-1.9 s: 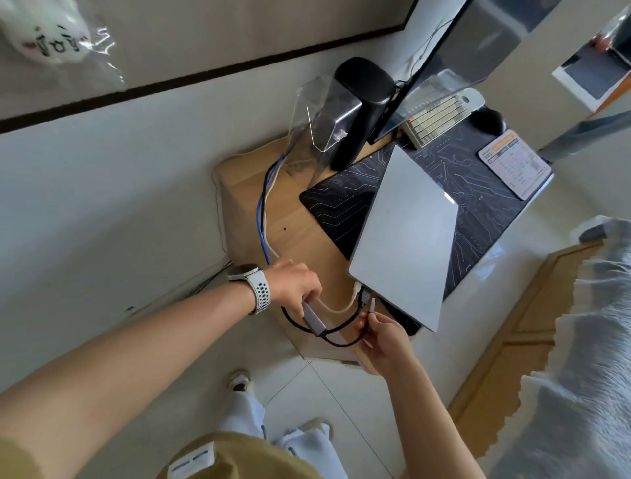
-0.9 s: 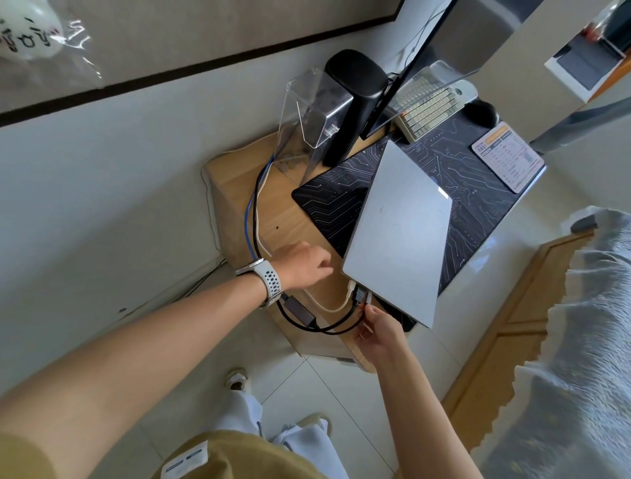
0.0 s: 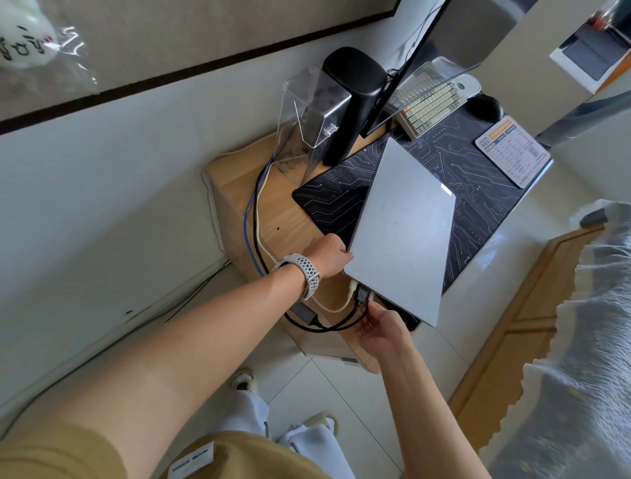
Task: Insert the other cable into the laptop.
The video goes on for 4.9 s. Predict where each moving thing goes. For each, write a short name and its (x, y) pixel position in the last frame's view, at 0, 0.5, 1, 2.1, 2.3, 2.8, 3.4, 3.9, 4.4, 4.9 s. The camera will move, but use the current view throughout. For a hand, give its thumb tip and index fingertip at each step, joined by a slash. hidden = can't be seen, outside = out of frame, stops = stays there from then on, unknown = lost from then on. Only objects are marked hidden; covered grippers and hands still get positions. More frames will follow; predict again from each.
thin beige audio cable: (207, 193) (207, 193) (207, 193) (206, 167) (205, 169) (219, 184) (223, 189) (239, 185) (250, 163) (249, 148)
left hand: (349, 252)/(337, 261) (351, 248)/(337, 262) (260, 201)/(255, 215) (200, 188)/(200, 173) (207, 186)/(207, 174) (216, 197)/(217, 194) (219, 191)/(220, 195) (237, 169)/(237, 163) (250, 167)/(256, 184) (247, 120)/(261, 130)
right hand: (363, 309)/(362, 301) (376, 291)/(374, 314) (367, 240)/(383, 231) (289, 263)/(300, 244) (285, 256)/(293, 234) (280, 244)/(286, 223) (260, 242)/(257, 225) (231, 231)/(227, 223) (256, 164)/(255, 163) (268, 187)/(251, 184)

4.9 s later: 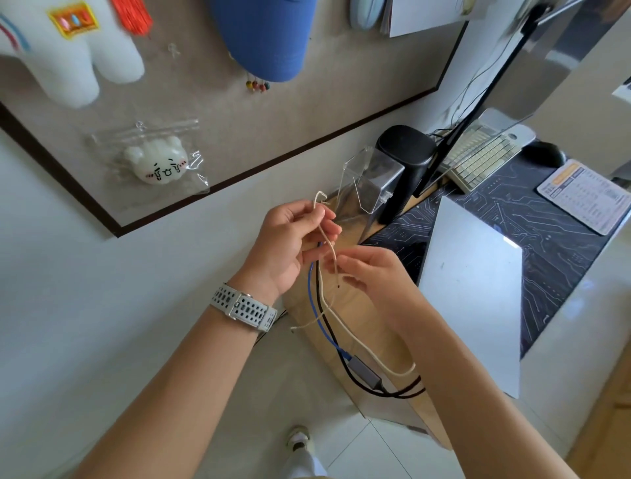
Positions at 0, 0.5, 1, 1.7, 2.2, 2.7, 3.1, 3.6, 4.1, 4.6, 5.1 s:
thin beige audio cable: (324, 233) (389, 226) (392, 232) (357, 233) (428, 242) (419, 293) (421, 274) (441, 290) (459, 337) (439, 374) (438, 377)
left hand: (322, 211)/(334, 218) (377, 262)/(382, 251) (382, 213)/(402, 212) (308, 199)/(315, 194) (418, 305)/(421, 297) (434, 267)/(437, 272) (422, 238)/(416, 253) (434, 265)/(442, 292) (453, 318)/(460, 354) (430, 364)/(426, 384) (424, 379)/(427, 396)
right hand: (337, 261)/(324, 260) (391, 220)/(381, 210) (409, 230)/(386, 237) (410, 277)/(396, 275) (419, 238)/(413, 229) (423, 238)/(417, 242) (449, 246)/(434, 247) (442, 283)/(439, 284) (475, 335)/(469, 341) (450, 380)/(448, 383) (441, 373)/(441, 375)

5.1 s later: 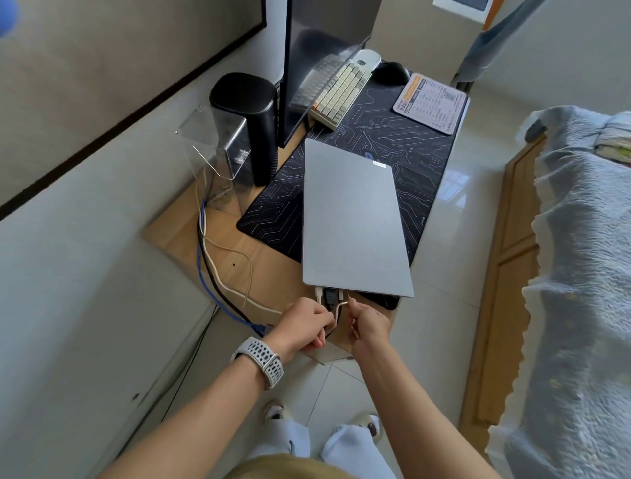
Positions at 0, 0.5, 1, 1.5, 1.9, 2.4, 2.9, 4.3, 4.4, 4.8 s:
thin beige audio cable: (337, 311) (333, 365) (316, 348) (245, 300) (244, 297) (242, 293) (235, 294) (238, 288) stops
left hand: (328, 318)/(335, 331) (346, 346)/(350, 345) (350, 367)/(348, 350) (300, 271)/(301, 278) (306, 267)/(307, 271) (306, 269)/(307, 273) (306, 269)/(307, 272) (305, 268)/(299, 273) (305, 268)/(304, 275) (304, 268)/(302, 281)

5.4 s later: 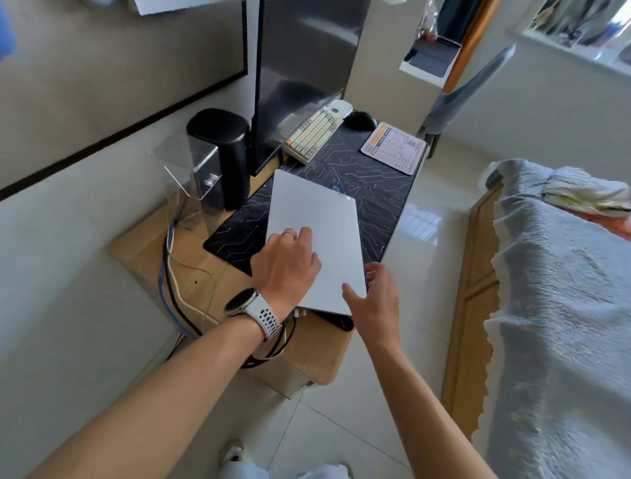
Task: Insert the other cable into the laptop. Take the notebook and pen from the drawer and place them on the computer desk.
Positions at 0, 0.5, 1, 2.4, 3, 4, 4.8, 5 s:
left hand: (316, 249)/(307, 244) (464, 212)/(450, 196) (537, 168)/(516, 161) (460, 116)/(457, 113) (403, 104)/(401, 102) (413, 142)/(408, 137) (411, 78)/(399, 79) (456, 61)/(422, 71)
right hand: (349, 281)/(370, 263) (533, 241)/(568, 208) outside (535, 67)/(534, 56) (452, 72)/(447, 66) (403, 82)/(401, 82) (412, 49)/(404, 49) (415, 53)/(406, 48)

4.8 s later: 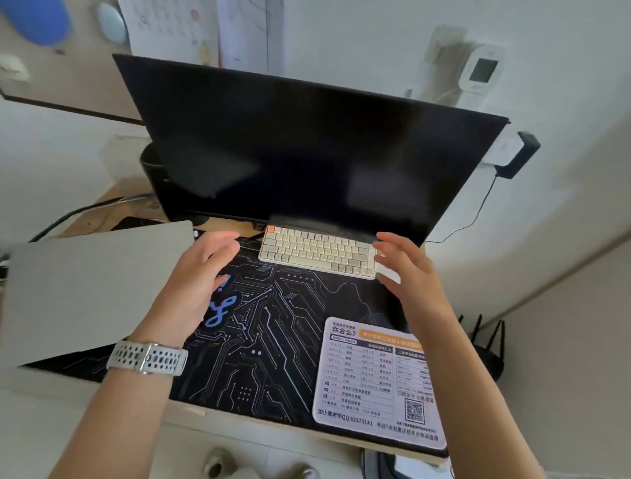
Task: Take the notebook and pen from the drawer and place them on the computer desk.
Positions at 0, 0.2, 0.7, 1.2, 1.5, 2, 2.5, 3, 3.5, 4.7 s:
wooden drawer with white front: (141, 384) (141, 384) (141, 384) (141, 384) (141, 384) (141, 384) (138, 387) (129, 382) (110, 389) (35, 444)
left hand: (234, 242)/(242, 233) (172, 250)/(188, 229) outside outside outside (15, 390)/(22, 375) (28, 397)/(42, 370) (15, 419)/(32, 385) outside outside
right hand: (378, 242)/(371, 232) (317, 233)/(308, 215) (140, 286)/(127, 261) outside outside outside/(6, 385) outside/(68, 374) outside/(47, 404) outside outside

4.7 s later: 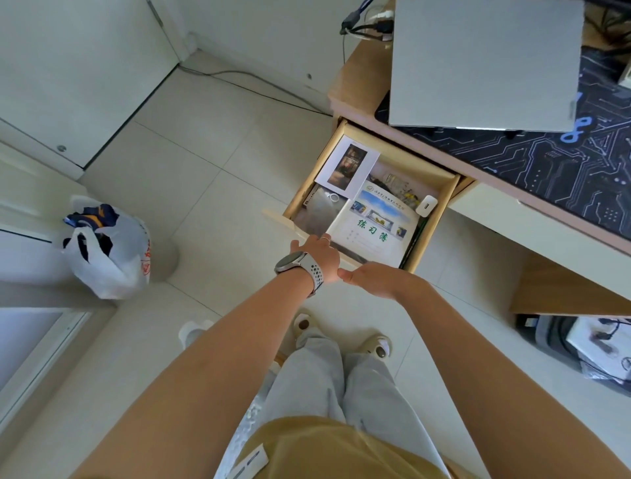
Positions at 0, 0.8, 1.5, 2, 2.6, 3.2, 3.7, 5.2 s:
white exercise notebook: (374, 225) (374, 225) (379, 221) (375, 224) (387, 213) (489, 178) outside outside
left hand: (335, 271)/(329, 260) (345, 244)/(339, 229) (348, 205)/(338, 200) (334, 218)/(336, 221) (344, 213)/(353, 209) (423, 184)/(437, 181) (620, 213)/outside outside
right hand: (336, 269)/(350, 280) (360, 251)/(369, 264) (399, 239)/(401, 240) (395, 242)/(397, 244) (423, 220)/(420, 226) (536, 195)/(542, 179) outside outside

